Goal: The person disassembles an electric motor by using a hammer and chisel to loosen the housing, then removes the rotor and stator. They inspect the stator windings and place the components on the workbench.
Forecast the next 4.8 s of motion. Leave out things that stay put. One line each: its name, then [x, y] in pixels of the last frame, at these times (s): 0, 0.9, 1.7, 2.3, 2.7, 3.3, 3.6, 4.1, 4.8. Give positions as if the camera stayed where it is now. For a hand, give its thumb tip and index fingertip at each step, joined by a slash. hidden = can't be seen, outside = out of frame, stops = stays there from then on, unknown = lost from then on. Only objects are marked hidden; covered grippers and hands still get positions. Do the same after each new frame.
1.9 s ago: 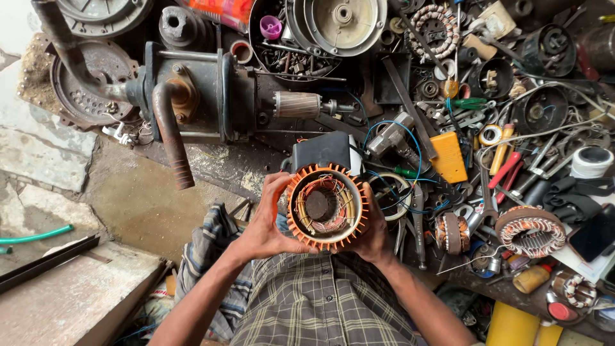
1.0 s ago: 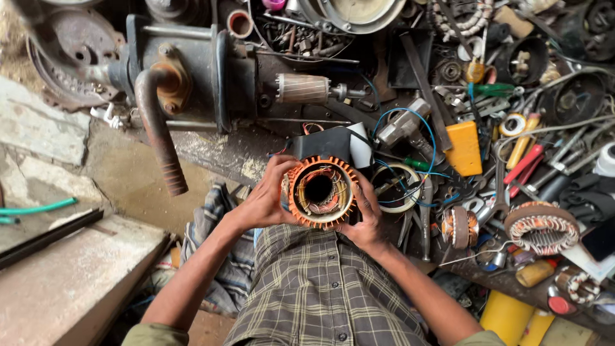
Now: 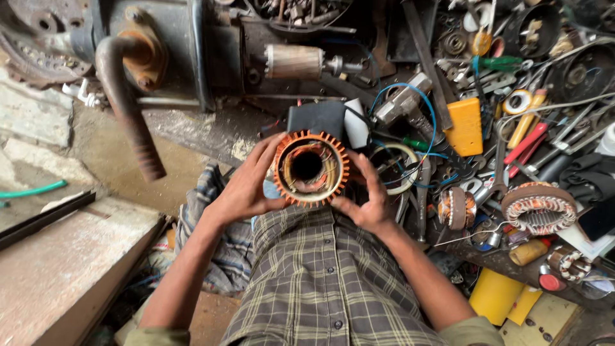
orange finned motor housing with stator windings and black terminal box: [311, 163] [326, 161] [326, 161] [315, 164] [319, 167] [313, 166] [311, 170] [306, 165] [310, 165]
left hand: [293, 203]/[287, 133] [362, 237]/[362, 224] [310, 246]/[299, 224] [312, 223]/[315, 163] [315, 223]/[320, 166] [313, 220]/[321, 165] [312, 220]/[321, 165] [288, 231]/[296, 146] [290, 225]/[294, 144]
right hand: [335, 201]/[361, 155] [343, 263]/[344, 245] [358, 267]/[432, 234] [301, 213]/[336, 161] [304, 210]/[343, 162] [303, 200]/[343, 158] [294, 222]/[345, 164] [266, 206]/[306, 143] [270, 194]/[307, 140]

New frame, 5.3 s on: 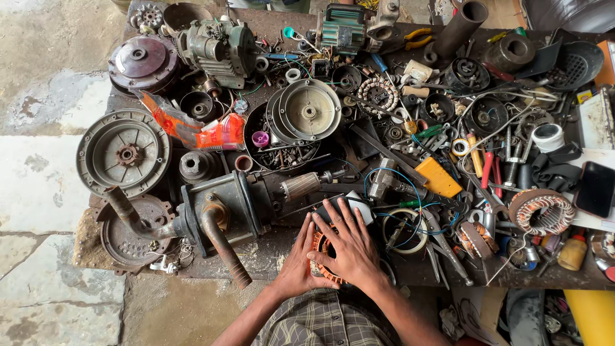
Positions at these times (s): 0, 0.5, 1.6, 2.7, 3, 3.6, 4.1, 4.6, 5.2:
right hand: [307, 257]/[315, 212] [307, 256]/[315, 212] [306, 256]/[314, 211] [315, 235]/[345, 186] [316, 239]/[346, 190] [321, 256]/[339, 204] [341, 267]/[352, 224] [333, 267]/[350, 213] [333, 273]/[351, 215]

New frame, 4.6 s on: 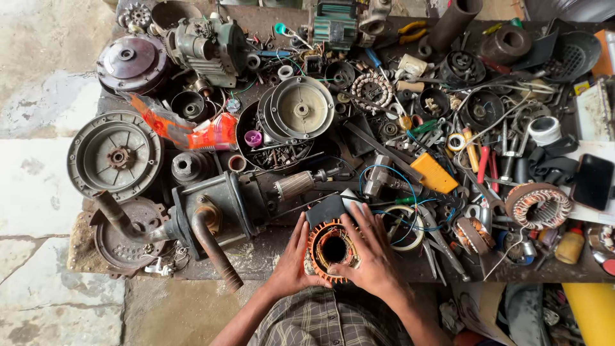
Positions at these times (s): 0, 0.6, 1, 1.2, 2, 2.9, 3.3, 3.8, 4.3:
orange finned motor housing with stator windings and black terminal box: [334, 246] [334, 248] [333, 248] [333, 247] [337, 248] [339, 252] [345, 251] [350, 253] [339, 250]
left hand: [329, 291]/[305, 222] [330, 293]/[305, 222] [328, 292]/[303, 222] [328, 292]/[304, 223] [333, 290]/[311, 225] [331, 292]/[310, 226] [337, 282]/[318, 228] [336, 291]/[315, 225] [328, 291]/[307, 224]
right hand: [330, 271]/[345, 215] [330, 277]/[347, 217] [330, 276]/[347, 216] [330, 276]/[346, 217] [293, 272]/[294, 225] [297, 274]/[300, 226] [304, 279]/[301, 230] [349, 212]/[385, 172] [335, 230]/[367, 185]

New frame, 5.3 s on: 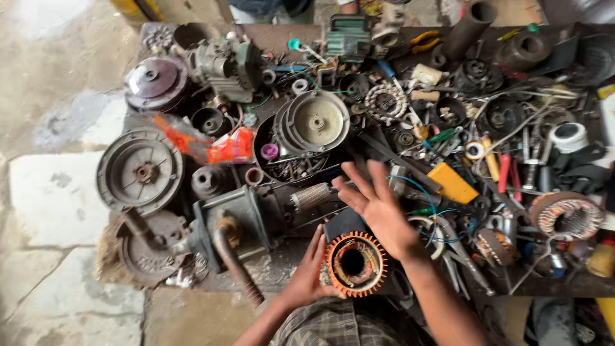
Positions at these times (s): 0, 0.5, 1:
right hand: [404, 224]/[391, 161] [444, 216]/[412, 157] [447, 197]/[413, 147]

